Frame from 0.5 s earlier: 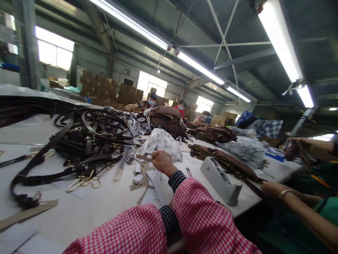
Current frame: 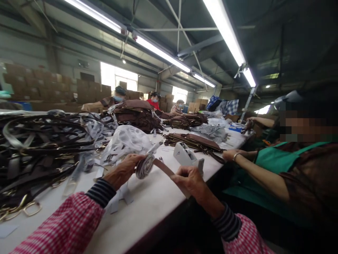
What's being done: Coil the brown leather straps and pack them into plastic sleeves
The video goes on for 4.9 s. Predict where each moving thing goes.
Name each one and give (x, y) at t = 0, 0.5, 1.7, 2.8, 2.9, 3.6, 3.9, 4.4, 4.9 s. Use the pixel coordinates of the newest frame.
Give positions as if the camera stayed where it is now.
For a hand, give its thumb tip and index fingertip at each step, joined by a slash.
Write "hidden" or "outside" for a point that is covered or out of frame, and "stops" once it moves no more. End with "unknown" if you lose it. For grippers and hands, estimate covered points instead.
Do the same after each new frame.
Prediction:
coiled brown strap in plastic sleeve: (145, 166) (148, 165) (161, 175) (155, 174) (156, 174) (156, 172) (156, 170) (152, 171) (154, 170)
cardboard band strip: (170, 174) (165, 179) (164, 184) (157, 173) (157, 173) (158, 173) (157, 169) stops
left hand: (148, 155)/(147, 161) (151, 155)/(152, 161) (164, 179)/(161, 182) (160, 182)/(158, 179) (161, 182)/(159, 181) (161, 181)/(158, 184) (159, 174)/(153, 177) (153, 163)/(154, 166) (161, 161)/(157, 169)
right hand: (172, 176)/(177, 181) (166, 182)/(170, 186) (166, 185)/(162, 188) (160, 181)/(161, 179) (160, 180)/(161, 178) (162, 179)/(162, 181) (163, 175)/(160, 174) (162, 169)/(155, 157) (163, 177)/(159, 155)

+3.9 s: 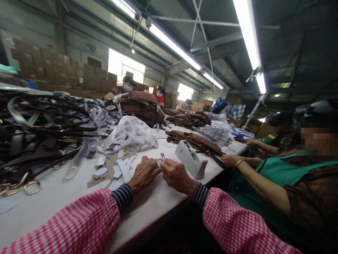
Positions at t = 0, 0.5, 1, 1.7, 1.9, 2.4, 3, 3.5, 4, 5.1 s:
coiled brown strap in plastic sleeve: (158, 165) (154, 166) (157, 165) (165, 159) (163, 158) (159, 155) (159, 157) (166, 154) (162, 161) (160, 166)
cardboard band strip: (159, 164) (156, 163) (159, 163) (164, 160) (162, 159) (160, 153) (162, 152) (167, 153) (167, 155) (167, 160)
left hand: (161, 169)/(154, 172) (157, 158)/(156, 161) (166, 157)/(161, 164) (165, 161)/(157, 167) (163, 159)/(155, 166) (160, 155)/(154, 162) (162, 153)/(157, 161) (169, 155)/(162, 163) (168, 156)/(161, 163) (165, 155)/(163, 162)
right hand: (165, 171)/(161, 170) (164, 165)/(159, 152) (165, 173)/(164, 150) (205, 157)/(207, 161) (203, 157)/(204, 160) (206, 159)/(207, 160) (202, 170)/(207, 174) (170, 155)/(173, 162) (170, 157)/(171, 161) (168, 160)/(172, 153)

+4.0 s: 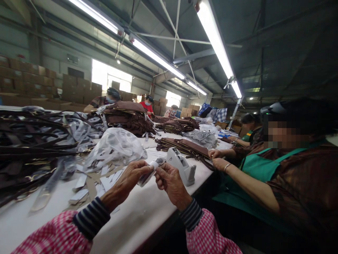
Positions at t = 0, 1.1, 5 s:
long brown strap in plastic sleeve with gold clasp: (50, 187) (50, 187) (135, 174)
left hand: (155, 166)/(148, 175) (152, 166)/(151, 173) (86, 120)/(92, 122)
right hand: (156, 167)/(159, 171) (156, 170)/(161, 163) unknown

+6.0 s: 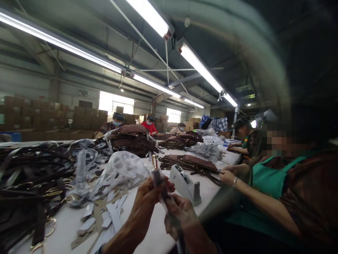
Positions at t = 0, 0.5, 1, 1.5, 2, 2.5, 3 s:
long brown strap in plastic sleeve with gold clasp: (165, 196) (171, 204) (178, 197) (178, 201) (175, 203) (179, 200) (177, 191)
left hand: (167, 180)/(165, 178) (159, 175)/(154, 181) (158, 177)/(152, 182) (174, 202)/(171, 218) (171, 205)/(173, 217) (176, 209)/(169, 218) (174, 190)/(180, 205)
right hand: (170, 196)/(162, 204) (174, 201)/(172, 220) (176, 190)/(186, 206) (173, 200)/(186, 210) (174, 199)/(187, 208) (179, 197)/(189, 203) (189, 181)/(184, 179)

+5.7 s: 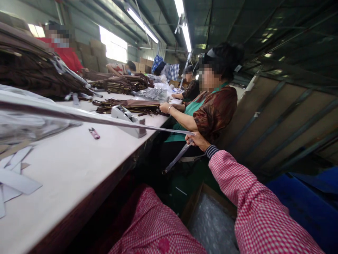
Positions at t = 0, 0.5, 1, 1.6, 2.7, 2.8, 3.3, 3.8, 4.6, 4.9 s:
long brown strap in plastic sleeve with gold clasp: (127, 125) (94, 135) (56, 140) (127, 138) (128, 155) (133, 155) (114, 122) (111, 139) (97, 122) (95, 148)
right hand: (186, 134)/(186, 139) (130, 169)/(124, 158) (51, 165)/(67, 170) (128, 131)/(133, 135) unknown

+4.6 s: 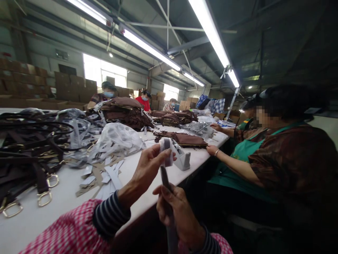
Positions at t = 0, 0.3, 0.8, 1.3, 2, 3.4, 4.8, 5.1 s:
long brown strap in plastic sleeve with gold clasp: (166, 155) (160, 173) (153, 187) (151, 180) (150, 164) (151, 171) (148, 176) (147, 173)
left hand: (171, 148)/(171, 153) (162, 182)/(155, 184) (159, 199)/(145, 197) (156, 168)/(149, 189) (145, 144)/(144, 168) (153, 172)/(150, 172) unknown
right hand: (163, 185)/(156, 193) (171, 188)/(165, 193) (172, 175)/(172, 177) (170, 170)/(169, 179) (154, 165)/(151, 164) (155, 171)/(156, 170) (155, 181)/(149, 178) (151, 161)/(149, 162)

